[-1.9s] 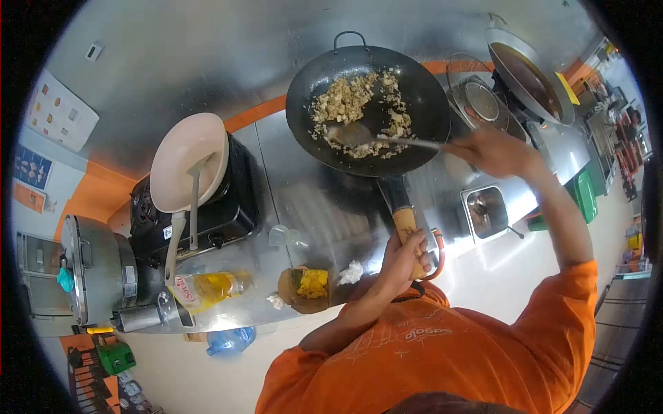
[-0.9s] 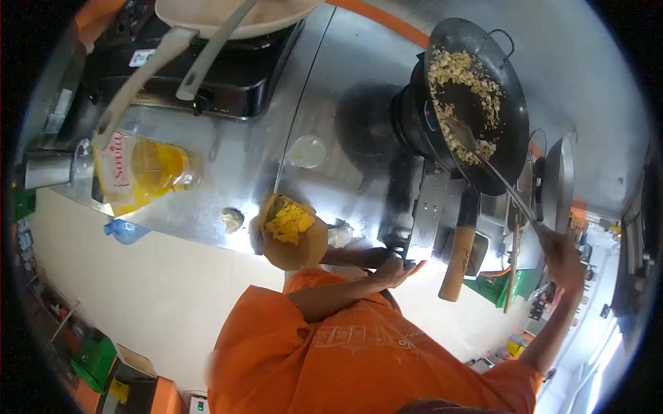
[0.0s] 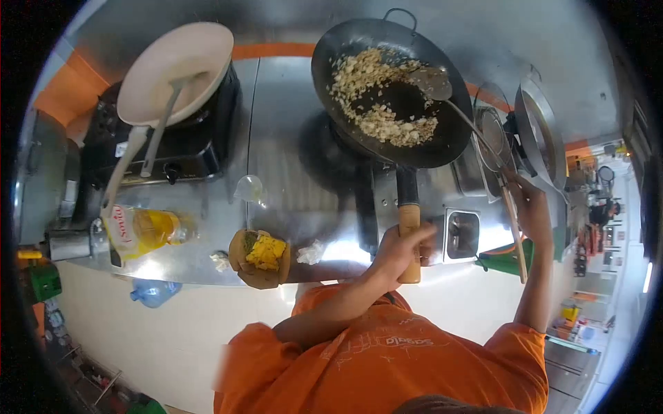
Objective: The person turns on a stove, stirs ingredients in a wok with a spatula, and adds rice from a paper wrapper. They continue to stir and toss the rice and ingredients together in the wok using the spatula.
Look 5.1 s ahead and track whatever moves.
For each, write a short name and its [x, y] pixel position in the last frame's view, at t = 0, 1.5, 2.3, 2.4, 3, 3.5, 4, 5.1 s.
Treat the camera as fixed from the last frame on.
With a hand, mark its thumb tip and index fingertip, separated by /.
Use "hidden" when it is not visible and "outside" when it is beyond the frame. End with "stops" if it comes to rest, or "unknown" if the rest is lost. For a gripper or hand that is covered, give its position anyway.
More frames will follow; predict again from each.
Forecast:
long metal spatula with wooden grip: [477, 135] [467, 142] [473, 124] [472, 141] [509, 83] [439, 41] [458, 69] [441, 132]
left hand: [422, 224]/[428, 235] [445, 239]/[440, 237] [447, 235]/[441, 238] [447, 232]/[440, 234] [441, 230]/[435, 233] [438, 226]/[433, 226] [439, 227]/[433, 224] [434, 259]/[422, 239]
right hand: [515, 186]/[512, 175] [504, 160]/[498, 160] [498, 154]/[494, 155] [510, 155]/[504, 152] [540, 84]/[547, 86] [484, 33]/[485, 32] [498, 55]/[504, 53] [486, 157]/[482, 157]

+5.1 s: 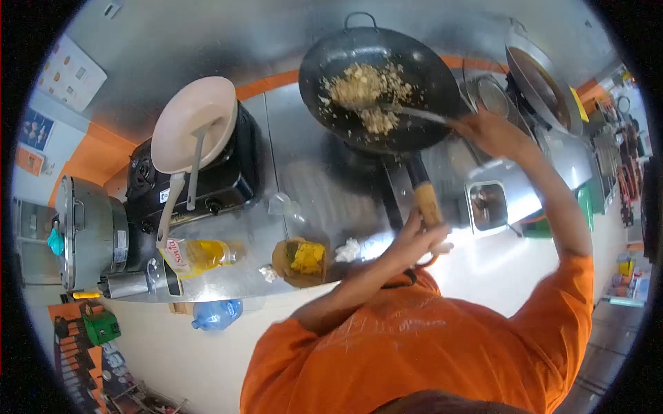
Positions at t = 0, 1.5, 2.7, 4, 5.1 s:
long metal spatula with wooden grip: [420, 114] [431, 131] [430, 115] [437, 121] [437, 121]
left hand: [443, 229]/[433, 214] [444, 240]/[438, 228] [426, 251]/[432, 235] [426, 250]/[433, 232] [433, 246]/[424, 250]
right hand: [466, 122]/[466, 124] [470, 142]/[472, 143] [480, 144]/[479, 147] [487, 275]/[487, 277] [476, 276]/[476, 280]

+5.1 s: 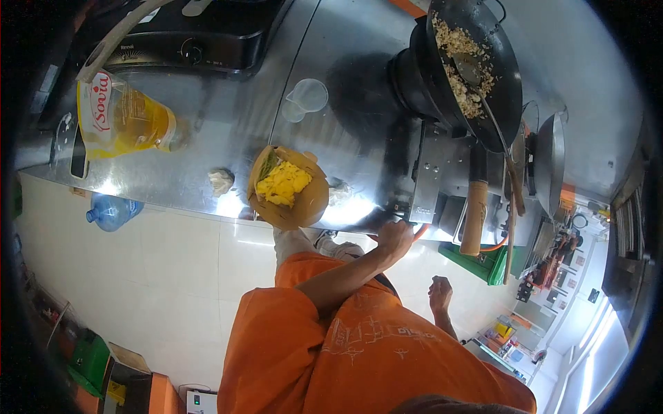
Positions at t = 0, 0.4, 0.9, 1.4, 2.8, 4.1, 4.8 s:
black gas stove knob: [400, 215] [404, 222] [413, 225] [407, 224] [412, 230] [413, 228] [415, 239]
left hand: [420, 232]/[405, 231] [408, 235]/[404, 234] [420, 230]/[406, 233] [412, 227]/[411, 232] [235, 263]/[229, 265] [237, 265]/[229, 262] [272, 286]/[264, 278]
right hand: [437, 277]/[433, 281] [428, 273]/[422, 275] [406, 327]/[404, 329] [426, 306]/[424, 308] [407, 228]/[413, 228] [406, 237]/[415, 231] [423, 244]/[431, 241]

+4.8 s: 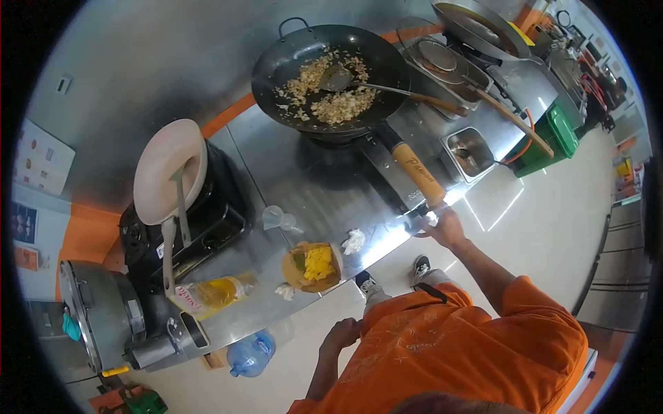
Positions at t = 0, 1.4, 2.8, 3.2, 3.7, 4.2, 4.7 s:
black wok with wooden handle: [330, 80] [339, 61] [333, 80] stops
long metal spatula with wooden grip: [397, 91] [421, 40] [384, 75] [392, 93] [393, 46] [377, 58] [386, 43]
left hand: [364, 328]/[358, 326] [416, 218]/[416, 220] [426, 157]/[423, 162] [425, 157]/[425, 162] [424, 160]/[423, 161] [423, 150]/[419, 154] [418, 155]/[414, 157]
right hand: [432, 216]/[436, 209] [481, 35]/[476, 35] [430, 81]/[420, 81] [437, 88]/[435, 90] [424, 21]/[432, 18] [421, 27]/[429, 26] [424, 14]/[432, 12]

